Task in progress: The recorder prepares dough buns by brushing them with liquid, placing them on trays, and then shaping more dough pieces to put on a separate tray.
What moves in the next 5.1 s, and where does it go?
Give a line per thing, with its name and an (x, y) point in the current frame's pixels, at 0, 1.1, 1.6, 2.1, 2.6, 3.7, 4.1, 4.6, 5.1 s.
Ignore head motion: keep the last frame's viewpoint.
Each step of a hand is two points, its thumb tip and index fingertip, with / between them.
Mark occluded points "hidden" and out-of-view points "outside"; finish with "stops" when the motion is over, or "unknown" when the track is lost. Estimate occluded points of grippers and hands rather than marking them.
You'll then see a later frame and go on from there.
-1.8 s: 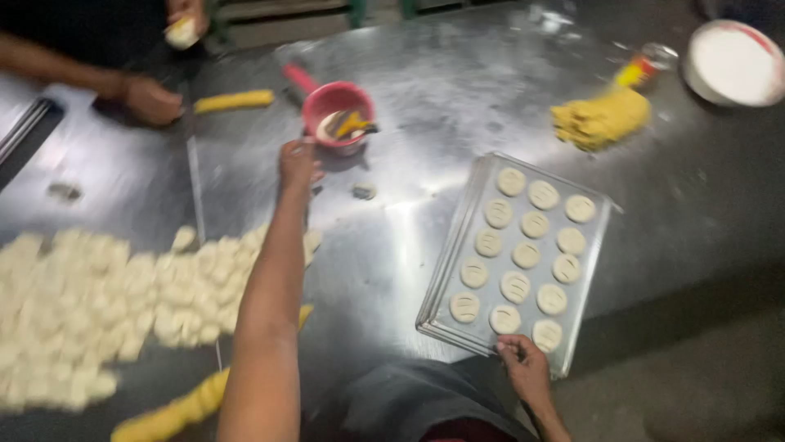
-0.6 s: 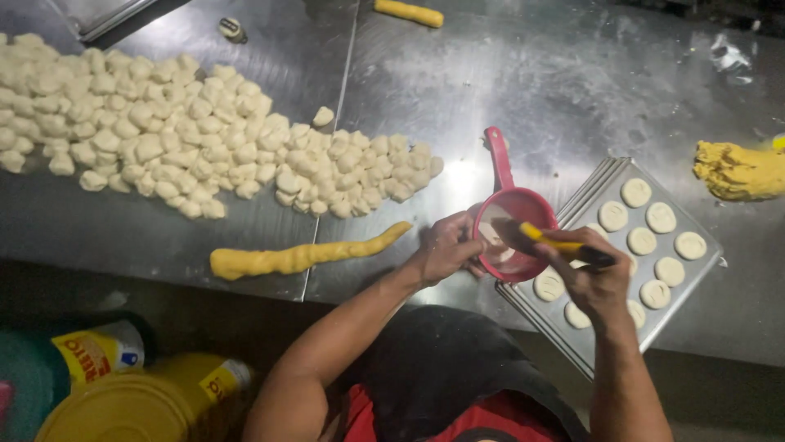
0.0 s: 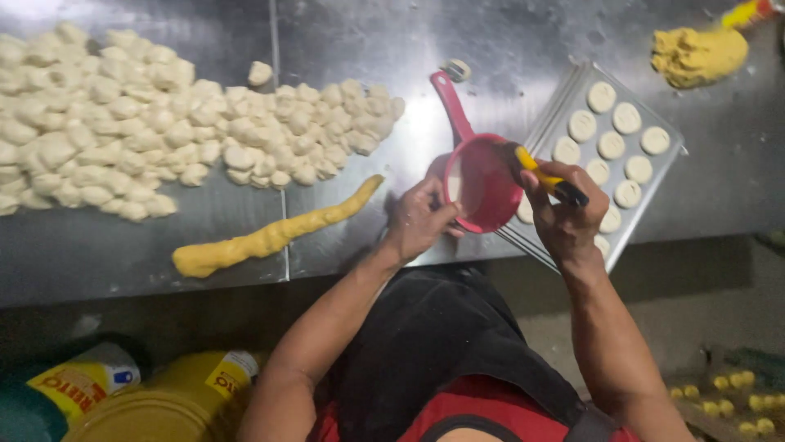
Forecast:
pink plastic dipper: (483, 183) (478, 210) (491, 195) (491, 172) (485, 135) (498, 121) (532, 137) (566, 70) outside
yellow-handled brush: (535, 169) (670, 76) (667, 157) (550, 196) (660, 105) (679, 242) (642, 169) (576, 81) outside
metal tray of scored buns: (597, 172) (597, 172) (597, 172) (597, 172) (597, 172) (597, 172) (597, 172) (597, 172) (560, 175)
left hand: (458, 204)/(447, 205) (464, 245)/(456, 246) (471, 229)/(464, 231) (467, 206)/(458, 205) (454, 166)/(448, 164) (458, 150)/(452, 144) (490, 164)/(484, 159) (526, 86)/(520, 82) (516, 33)/(508, 46)
right hand: (522, 176)/(542, 172) (698, 75)/(719, 67) (683, 159)/(689, 151) (581, 199)/(576, 188) (665, 90)/(681, 98) (655, 229)/(655, 238) (622, 168)/(648, 164) (655, 251)/(661, 244) (597, 284)/(601, 284)

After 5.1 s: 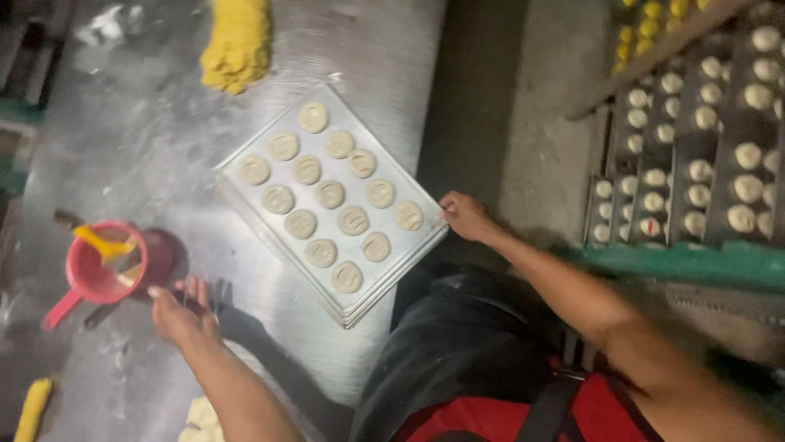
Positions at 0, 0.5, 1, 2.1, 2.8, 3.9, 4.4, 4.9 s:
metal tray of scored buns: (331, 196) (317, 203) (296, 227) (538, 56) (541, 115) (576, 128) (582, 135) (589, 125)
left hand: (152, 291)/(168, 289) (370, 309)/(384, 310) (307, 313)/(310, 291) (524, 77)/(518, 81) (529, 98)/(527, 107) (556, 110)/(559, 113) (580, 128)/(581, 129) (597, 135)/(592, 133)
right hand: (441, 213)/(444, 205) (411, 235)/(435, 239) (391, 297)/(398, 299) (594, 215)/(592, 221) (607, 208)/(600, 220) unknown

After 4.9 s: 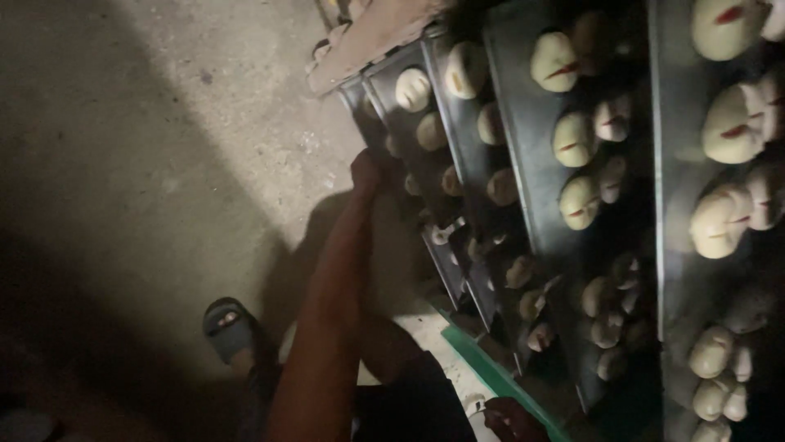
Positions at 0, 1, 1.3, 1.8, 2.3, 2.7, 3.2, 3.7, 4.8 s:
left hand: (392, 157)/(382, 153) outside outside outside outside outside outside outside outside
right hand: (500, 430)/(491, 420) outside outside outside outside outside outside outside outside

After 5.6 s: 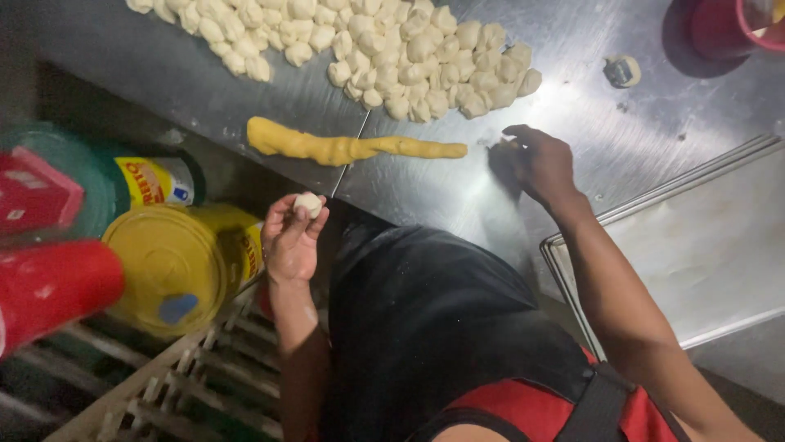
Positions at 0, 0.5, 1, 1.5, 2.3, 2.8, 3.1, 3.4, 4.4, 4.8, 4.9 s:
white dough piece: (308, 205) (467, 127) (504, 169) (522, 205) (511, 214) (552, 220) (579, 224) (762, 207) (764, 191) stops
white dough piece: hidden hidden hidden hidden (424, 95) (337, 146) (413, 161) (458, 178) (385, 197) (342, 200) (347, 185)
small yellow filling piece: hidden (488, 155) (500, 175) hidden hidden hidden hidden hidden hidden hidden hidden
left hand: (303, 207)/(297, 191) (454, 137)/(462, 124) (503, 166)/(510, 152) (524, 195)/(541, 179) (426, 106)/(418, 88) (351, 155)/(341, 130) (418, 166)/(408, 144) (458, 187)/(456, 167) (387, 205)/(384, 187) (339, 205)/(337, 191) (344, 192)/(341, 178)
right hand: (503, 150)/(503, 136) (490, 165)/(498, 147) (515, 177)/(518, 156) (528, 210)/(531, 193) (506, 205)/(513, 199) (507, 175)/(541, 150) (592, 234)/(602, 222) (775, 215)/outside (488, 178)/(490, 169) (450, 167)/(446, 160) (463, 167)/(464, 159)

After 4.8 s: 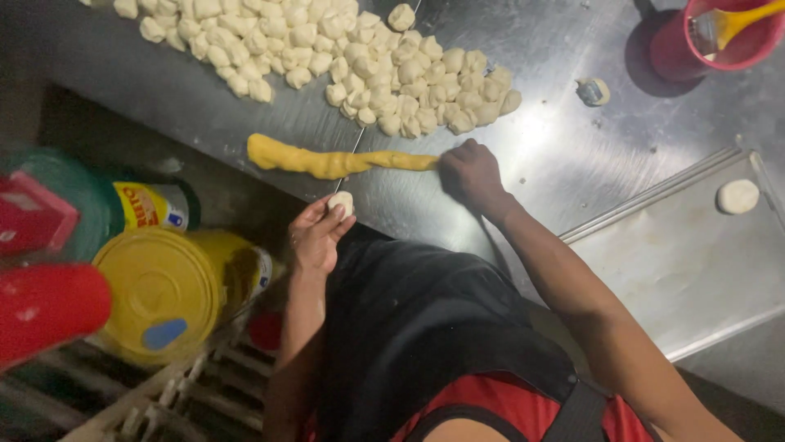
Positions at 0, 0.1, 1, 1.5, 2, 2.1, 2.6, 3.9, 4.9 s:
white dough piece: (341, 204) (346, 189) (483, 171) (482, 214) (484, 225) (486, 218) hidden outside (773, 224)
white dough piece: hidden hidden hidden hidden hidden hidden (331, 93) (467, 182) (448, 187)
left hand: (338, 207)/(336, 196) (343, 195)/(341, 183) (482, 176)/(491, 158) (482, 202)/(488, 190) (386, 103)/(386, 92) (383, 97)/(386, 88) (327, 100)/(320, 83) (462, 172)/(459, 168) (445, 179)/(444, 172)
right hand: (444, 170)/(441, 163) (457, 170)/(458, 162) (490, 189)/(494, 159) (493, 221)/(490, 205) (491, 222)/(490, 216) (491, 220)/(494, 212) (483, 176)/(517, 158) (738, 218)/(756, 198) (744, 232)/(778, 228)

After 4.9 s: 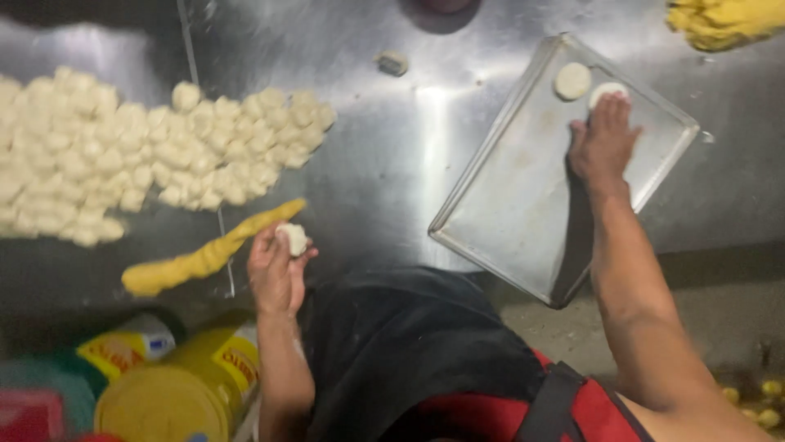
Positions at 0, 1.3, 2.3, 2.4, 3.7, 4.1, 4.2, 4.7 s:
white dough piece: (292, 238) (173, 243) (275, 206) (283, 223) hidden (395, 231) (439, 210) (659, 117)
white dough piece: hidden hidden hidden hidden (97, 264) (187, 252) (207, 248) (272, 244)
left hand: (281, 236)/(282, 226) (172, 243)/(177, 232) (272, 215)/(269, 199) (276, 218)/(273, 199) (108, 283)/(82, 263) (185, 256)/(179, 238) (206, 253)/(200, 232) (272, 247)/(262, 232)
right hand: (590, 116)/(614, 97) (243, 232)/(244, 205) (290, 206)/(276, 202) (298, 223)/(282, 213) (324, 199)/(337, 161) (401, 236)/(401, 222) (450, 215)/(452, 200) (656, 118)/(665, 113)

